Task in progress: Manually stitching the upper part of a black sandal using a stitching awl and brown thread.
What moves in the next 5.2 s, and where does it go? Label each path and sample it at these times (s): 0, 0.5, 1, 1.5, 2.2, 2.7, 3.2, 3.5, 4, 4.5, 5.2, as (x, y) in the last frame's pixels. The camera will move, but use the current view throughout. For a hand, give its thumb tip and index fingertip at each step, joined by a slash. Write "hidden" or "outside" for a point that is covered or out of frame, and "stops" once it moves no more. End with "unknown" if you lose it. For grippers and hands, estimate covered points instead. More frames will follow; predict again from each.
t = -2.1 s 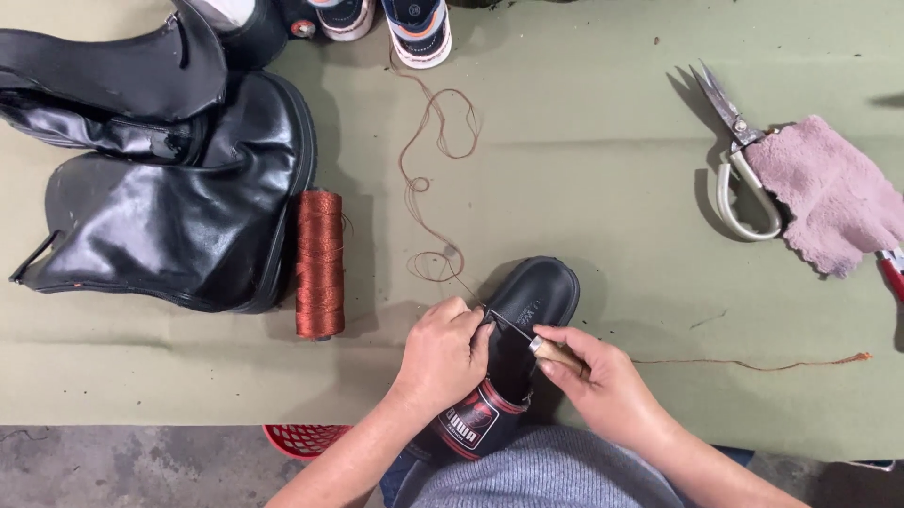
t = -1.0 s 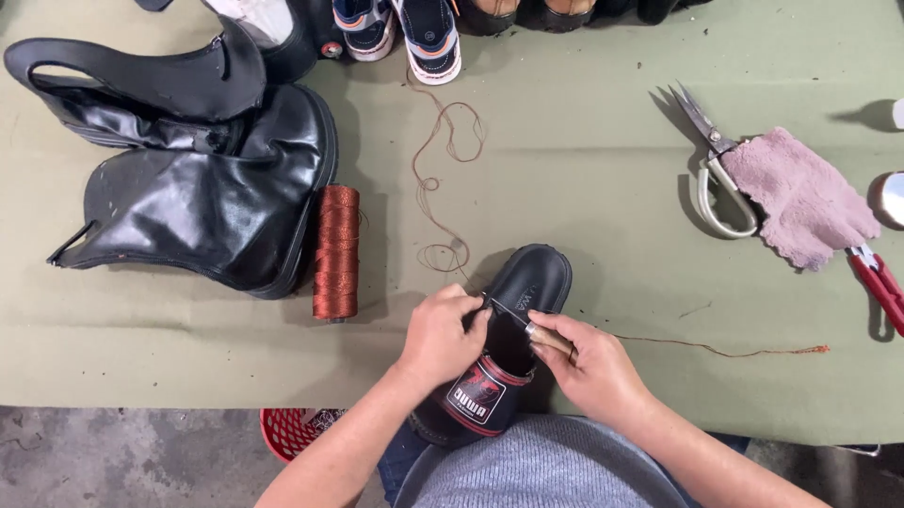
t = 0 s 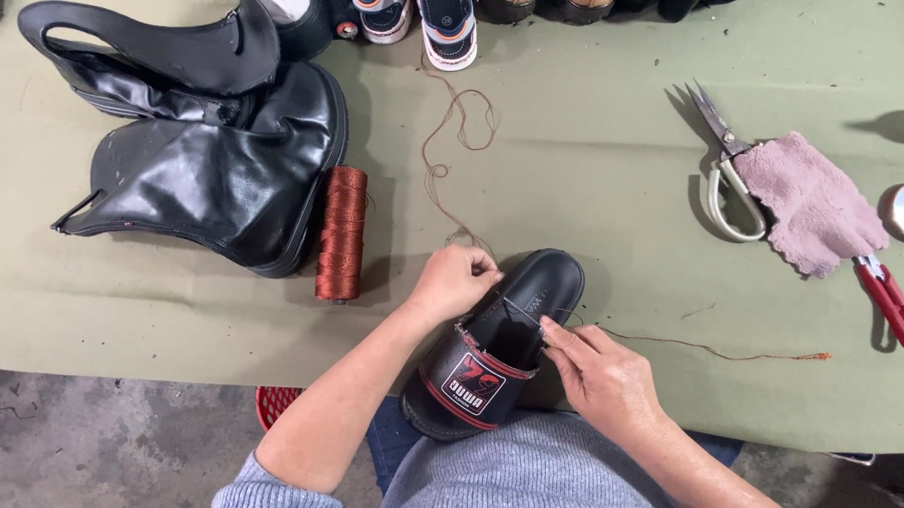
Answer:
wooden-handled stitching awl: (547, 330) (550, 337) (548, 337) (551, 345) (552, 357) (555, 354) (555, 358) (575, 373) (562, 357) (554, 357) (551, 362)
length of brown thread: (496, 274) (487, 277) (476, 242) (476, 242) (476, 242) (476, 242) (476, 242) (514, 286) (510, 284) (503, 293) (508, 294)
left hand: (499, 274)/(497, 285) (487, 281)/(482, 293) (510, 299)/(510, 249) (513, 310)/(503, 297) (506, 318)/(495, 306) (508, 318)/(494, 310) (508, 318)/(496, 314) (507, 316)/(495, 303) (508, 312)/(510, 307) (513, 309)/(516, 309) (516, 311)/(517, 313)
right hand: (553, 349)/(545, 321) (567, 342)/(546, 327) (557, 352)/(546, 325) (558, 363)/(549, 332) (571, 364)/(545, 347) (567, 380)/(556, 341) (567, 391)/(557, 347) (591, 398)/(575, 363) (575, 387)/(564, 344) (564, 387)/(558, 345) (562, 389)/(555, 349)

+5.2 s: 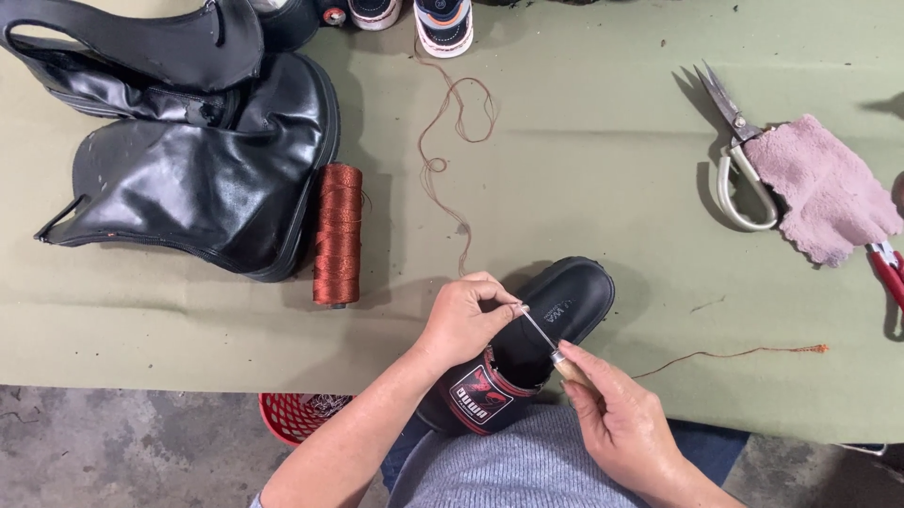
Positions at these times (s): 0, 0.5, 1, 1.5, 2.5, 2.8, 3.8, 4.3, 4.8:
black slide sandal: (517, 346) (518, 346) (520, 346) (522, 346) (520, 347) (520, 347) (530, 330) (515, 328) (512, 325)
wooden-handled stitching awl: (561, 361) (572, 351) (575, 350) (582, 351) (612, 241) stops
length of brown thread: (521, 308) (522, 308) (522, 308) (523, 309) (542, 302) (543, 321) (545, 298) (528, 279) (518, 277)
left hand: (522, 307)/(523, 310) (521, 308)/(518, 314) (521, 309)/(520, 314) (521, 312)/(516, 319) (522, 311)/(541, 303) (534, 321)/(544, 315) (288, 187)/(284, 201) (525, 275)/(517, 287) (516, 273)/(474, 296)
right hand: (571, 387)/(564, 346) (582, 376)/(576, 336) (586, 374)/(577, 337) (595, 376)/(583, 338) (550, 325)/(555, 314) (551, 324)/(559, 324) (843, 313)/(858, 301) (498, 400)/(506, 365) (502, 391)/(534, 388)

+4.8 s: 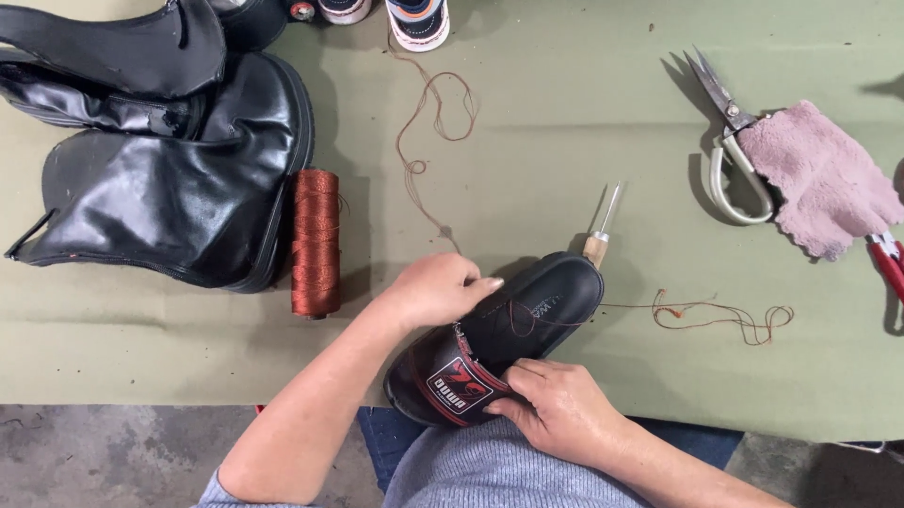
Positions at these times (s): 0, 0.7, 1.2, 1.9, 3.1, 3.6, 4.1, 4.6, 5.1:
black slide sandal: (496, 336) (499, 341) (494, 343) (496, 346) (503, 349) stops
wooden-handled stitching awl: (597, 243) (597, 243) (597, 243) (597, 243) (597, 243) (601, 256) (720, 282) (575, 357) (575, 359)
length of brown thread: (501, 285) (516, 270) (504, 245) (519, 289) (495, 300) (476, 279) stops
left hand: (500, 280)/(458, 305) (515, 263)/(511, 277) (504, 238)/(481, 247) (516, 286)/(516, 283) (487, 283)/(483, 287) (493, 303)/(488, 288) (498, 320)/(496, 307) stops
right hand: (487, 403)/(521, 399) (485, 410)/(520, 405) (502, 397)/(508, 367) (537, 331)/(538, 331) (736, 305)/(736, 303) (596, 251)/(611, 264) (734, 277)/(698, 269) (579, 378)/(576, 339) (580, 376)/(573, 339)

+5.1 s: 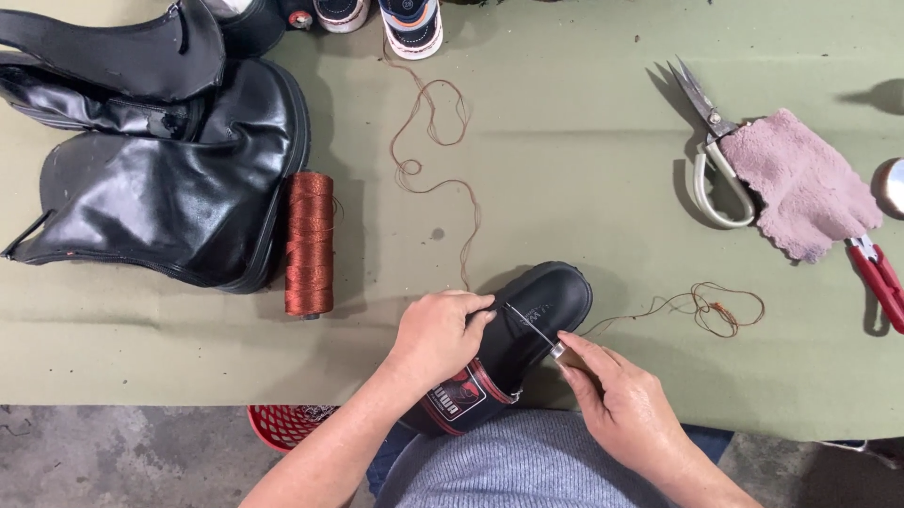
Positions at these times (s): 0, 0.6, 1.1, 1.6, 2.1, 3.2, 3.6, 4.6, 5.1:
black slide sandal: (501, 347) (503, 348) (503, 346) (506, 346) (506, 345) (470, 359) (473, 363) (481, 359) (482, 360)
wooden-handled stitching awl: (564, 354) (559, 356) (547, 334) (545, 331) (544, 330) (522, 353) (526, 355) (537, 358) (534, 361)
length of brown thread: (468, 282) (468, 282) (468, 282) (468, 282) (468, 282) (460, 315) (480, 294) (478, 297) (471, 296)
left hand: (487, 313)/(493, 303) (488, 314)/(494, 304) (489, 309)/(488, 309) (490, 310)/(490, 304) (490, 309)/(493, 303) (462, 313)/(467, 323) (483, 289)/(479, 296) (479, 295)/(479, 307) (467, 305)/(475, 276)
right hand: (569, 373)/(563, 336) (569, 374)/(553, 334) (552, 354)/(537, 324) (551, 349)/(535, 322) (553, 337)/(532, 322) (533, 365)/(517, 333) (535, 367)/(520, 335) (553, 358)/(527, 336) (553, 362)/(526, 342)

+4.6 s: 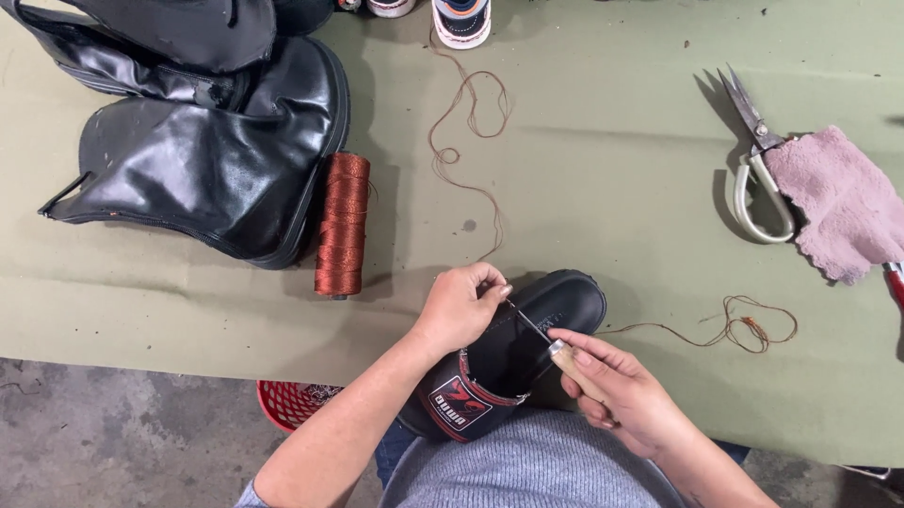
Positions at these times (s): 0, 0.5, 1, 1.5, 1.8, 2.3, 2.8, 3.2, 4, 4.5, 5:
wooden-handled stitching awl: (562, 354) (559, 358) (561, 360) (567, 374) (563, 371) (556, 360) (551, 355) (554, 354) (556, 356) (560, 359) (559, 368)
length of brown thread: (506, 289) (499, 288) (472, 281) (472, 281) (472, 281) (472, 281) (472, 281) (481, 283) (503, 307) stops
left hand: (505, 288)/(504, 300) (493, 297)/(503, 269) (517, 324)/(514, 306) (514, 328)/(509, 307) (510, 328)/(512, 297) (510, 330)/(505, 287) (508, 331)/(507, 290) (509, 331)/(498, 289) (510, 325)/(508, 311) stops
right hand: (576, 356)/(550, 334) (575, 361)/(548, 339) (576, 368)/(553, 341) (576, 395)/(565, 356) (578, 381)/(555, 350) (569, 369)/(548, 343) (559, 370)/(545, 338) (562, 372)/(551, 336) (567, 372)/(553, 338) (576, 364)/(549, 340) (579, 369)/(552, 351)

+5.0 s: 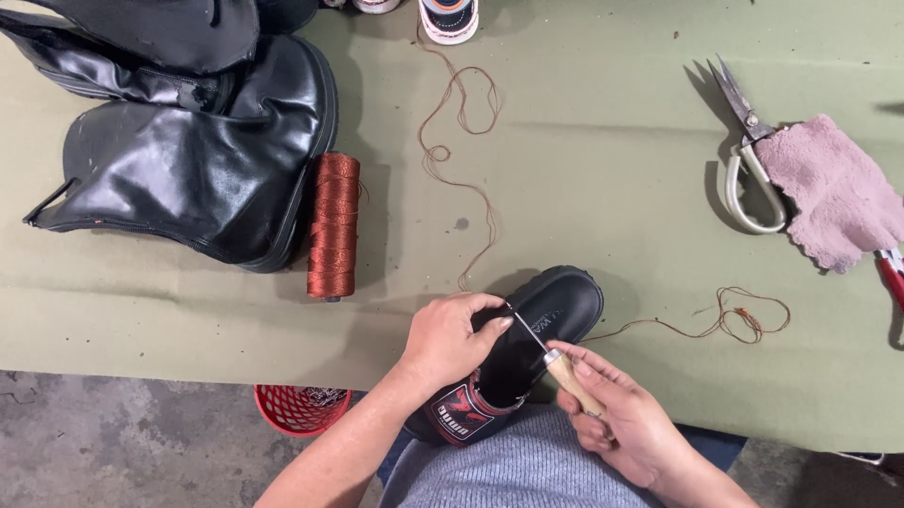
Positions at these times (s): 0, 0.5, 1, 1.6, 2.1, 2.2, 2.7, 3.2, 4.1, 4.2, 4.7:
wooden-handled stitching awl: (557, 363) (566, 385) (579, 363) (577, 357) (580, 350) (579, 352) (572, 356) (574, 356) (646, 273) stops
length of brown thread: (506, 306) (503, 313) (520, 315) (532, 308) (528, 296) (530, 296) (529, 297) (522, 303) (523, 316) stops
left hand: (505, 319)/(503, 308) (488, 312)/(482, 292) (520, 327)/(513, 307) (535, 310)/(529, 309) (520, 291)/(519, 299) (523, 292)/(521, 300) (524, 295)/(524, 301) (519, 300)/(513, 305) (525, 310)/(520, 315) (521, 311)/(514, 316) (509, 310)/(517, 312)
right hand: (576, 364)/(549, 346) (573, 406)/(561, 369) (594, 386)/(577, 342) (590, 381)/(575, 338) (591, 372)/(579, 331) (588, 372)/(577, 331) (582, 374)/(570, 333) (585, 377)/(569, 337) (643, 305)/(680, 268) (569, 357)/(585, 333) (531, 329)/(542, 328)

